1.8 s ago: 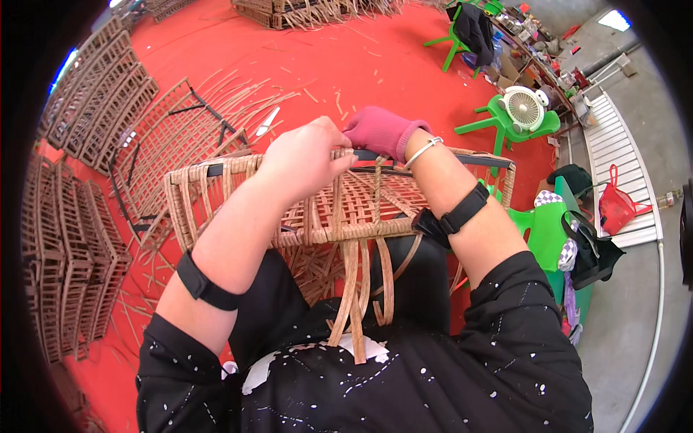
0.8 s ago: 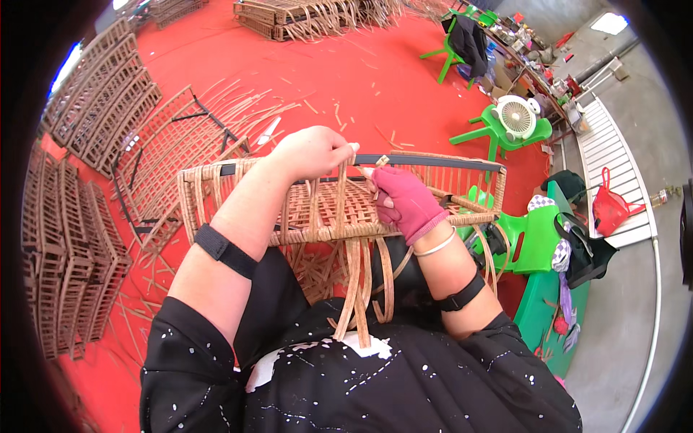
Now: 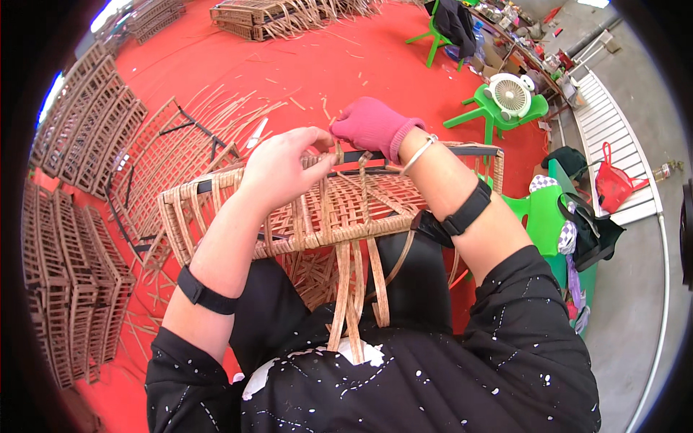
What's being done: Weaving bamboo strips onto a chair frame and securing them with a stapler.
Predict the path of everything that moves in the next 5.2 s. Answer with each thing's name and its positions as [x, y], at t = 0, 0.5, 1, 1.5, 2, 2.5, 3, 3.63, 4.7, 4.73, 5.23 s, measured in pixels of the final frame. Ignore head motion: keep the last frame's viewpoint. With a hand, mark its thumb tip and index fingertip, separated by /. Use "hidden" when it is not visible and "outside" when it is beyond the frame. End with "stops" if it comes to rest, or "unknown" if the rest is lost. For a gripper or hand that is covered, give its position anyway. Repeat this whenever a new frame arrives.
tan bamboo strip: [334, 152] [331, 154] [352, 152] [343, 159] [332, 149] [348, 182] [342, 197] [328, 141] [332, 175] [333, 176] [335, 159]
left hand: [332, 156]/[328, 151] [334, 165]/[331, 150] [340, 166]/[340, 147] [330, 166]/[329, 122] [331, 162]/[324, 141] [327, 186]/[312, 180] [323, 173]/[316, 180] [324, 167]/[311, 166] [336, 156]/[334, 161] [337, 156]/[333, 161] [331, 148]/[323, 162]
right hand: [335, 131]/[344, 136] [334, 139]/[342, 136] [362, 156]/[371, 148] [351, 171]/[358, 165] [360, 153]/[362, 149] [350, 194]/[342, 184] [349, 218]/[346, 210] [323, 125]/[332, 121] [349, 191]/[342, 169] [349, 188]/[343, 170] [350, 148]/[352, 141]

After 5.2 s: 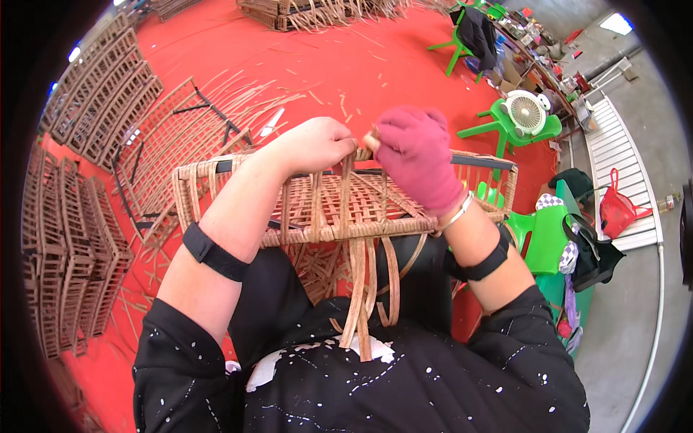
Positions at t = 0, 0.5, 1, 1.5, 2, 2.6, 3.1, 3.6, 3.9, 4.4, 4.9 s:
woven wicker chair frame: [344, 199] [354, 196] [346, 200] [347, 198] [350, 198] [369, 192] [404, 199] [393, 200] [384, 196] [373, 197] [354, 197]
black pneumatic staple gun: [500, 241] [500, 241] [500, 241] [500, 241] hidden hidden [499, 236] [489, 243] [492, 236] [509, 233] [605, 208]
tan bamboo strip: [360, 154] [357, 151] [365, 163] [368, 165] [375, 144] [368, 149] [346, 153] [349, 155] [346, 156] [361, 158] [367, 156]
left hand: [357, 143]/[345, 156] [361, 156]/[360, 145] [366, 159]/[363, 158] [367, 157]/[366, 159] [368, 169]/[365, 153] [371, 161]/[362, 153] [359, 146]/[344, 157] [359, 148]/[343, 155] [359, 145]/[346, 151] [373, 147]/[353, 158] [376, 145]/[359, 155]
right hand: [376, 145]/[380, 139] [359, 146]/[362, 151] [380, 197]/[387, 160] [387, 174]/[391, 168] [378, 157]/[381, 150] [366, 153]/[370, 152] [511, 223]/[508, 222] [487, 244]/[478, 247] [481, 239]/[474, 240] [502, 238]/[499, 243] [573, 220]/[573, 213]

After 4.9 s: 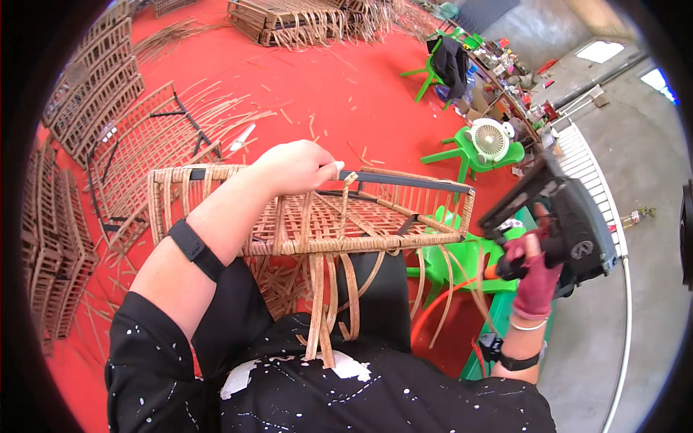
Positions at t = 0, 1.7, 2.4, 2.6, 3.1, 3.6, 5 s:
woven wicker chair frame: [316, 214] [306, 215] [312, 216] [342, 218] [360, 221] [346, 220] [322, 218]
black pneumatic staple gun: [558, 222] [396, 201] [482, 212] [502, 257] [448, 268] [449, 245] [453, 256]
red-handled scissors: [509, 370] [509, 370] [509, 370] [509, 370] [509, 370] [509, 370] [517, 260]
left hand: [340, 165]/[323, 175] [346, 165]/[325, 178] [338, 153]/[326, 169] [335, 150]/[325, 164] [303, 140]/[302, 156] [287, 131]/[288, 147] [338, 150]/[334, 169]
right hand: [528, 236]/[528, 230] [392, 244]/[395, 227] [467, 239]/[466, 229] [502, 263]/[496, 253] [451, 264]/[445, 270] [470, 245]/[469, 244] [511, 268]/[522, 254]

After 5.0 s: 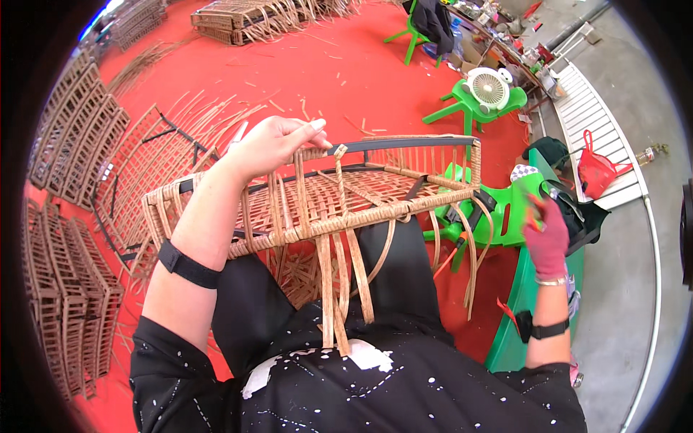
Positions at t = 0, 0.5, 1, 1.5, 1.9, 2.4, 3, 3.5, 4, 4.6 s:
woven wicker chair frame: [323, 198] [320, 194] [320, 196] [341, 197] [348, 199] [314, 202] [310, 199] stops
red-handled scissors: [536, 211] [383, 154] [375, 149] [555, 222] [545, 304] hidden hidden hidden hidden hidden
tan bamboo strip: [328, 292] [328, 292] [328, 292] [328, 292] [328, 292] [328, 292] [328, 292] [337, 289] [365, 256] [389, 252]
left hand: [324, 126]/[326, 145] [324, 127]/[326, 143] [321, 124]/[325, 138] [317, 126]/[313, 140] [311, 130]/[311, 139] [324, 122]/[321, 137] [330, 123]/[324, 135] [330, 118]/[325, 136] [327, 115]/[323, 136] [328, 112]/[321, 134]
right hand: [533, 221]/[543, 204] [408, 173]/[413, 141] [402, 152]/[398, 137] [541, 239]/[555, 234] [538, 304]/[552, 313] [388, 203]/[377, 193] [343, 232]/[340, 226] [337, 254]/[329, 239] [350, 232]/[346, 222] [366, 233]/[357, 223]

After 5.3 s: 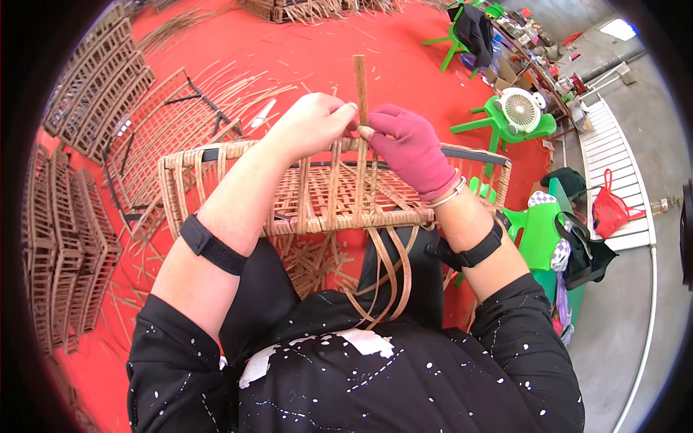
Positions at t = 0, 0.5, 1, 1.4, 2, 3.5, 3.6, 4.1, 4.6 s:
woven wicker chair frame: [336, 189] [341, 193] [354, 191] [356, 190] [351, 184] [342, 189] [342, 189] [350, 190] [351, 192]
tan bamboo strip: [363, 135] [359, 134] [364, 152] [363, 173] [358, 169] [370, 169] [371, 173] [373, 178] [379, 178]
left hand: [352, 108]/[346, 125] [356, 136]/[350, 131] [359, 148]/[353, 136] [358, 144]/[352, 143] [356, 142]/[348, 145] [358, 142]/[351, 148] [358, 139]/[351, 138] [352, 172]/[344, 175] [352, 157]/[343, 163]
right hand: [367, 135]/[369, 131] [360, 128]/[357, 130] [369, 124]/[366, 119] [489, 381]/[520, 349] [389, 247]/[384, 233] [383, 183]/[379, 165] [380, 187]/[377, 169] [379, 196]/[374, 180] [388, 195]/[390, 184]

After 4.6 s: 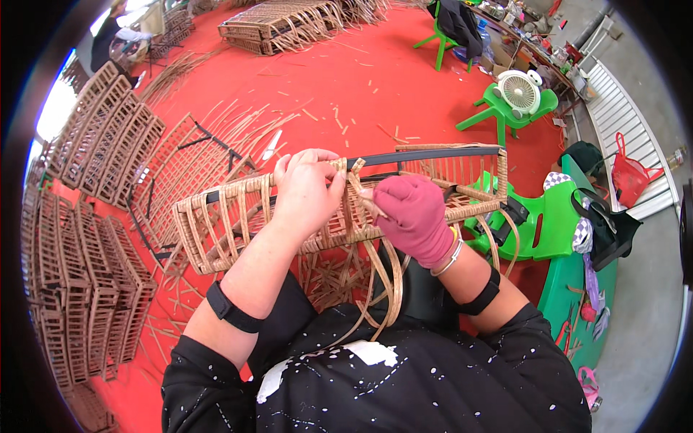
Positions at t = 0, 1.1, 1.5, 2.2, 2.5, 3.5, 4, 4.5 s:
tan bamboo strip: [357, 193] [343, 175] [354, 176] [358, 193] [365, 159] [344, 172] [347, 189] [352, 180]
left hand: [338, 176]/[332, 183] [352, 171]/[346, 160] [342, 191]/[332, 179] [339, 174]/[332, 181] [341, 175]/[335, 179] [350, 164]/[347, 161] [353, 164]/[354, 168] [354, 164]/[356, 170]
right hand: [375, 207]/[372, 196] [346, 152]/[351, 153] [370, 174]/[356, 177] [370, 212]/[361, 216] [372, 156]/[364, 159] [350, 142]/[356, 136] [369, 220]/[369, 181] [364, 209]/[364, 174]

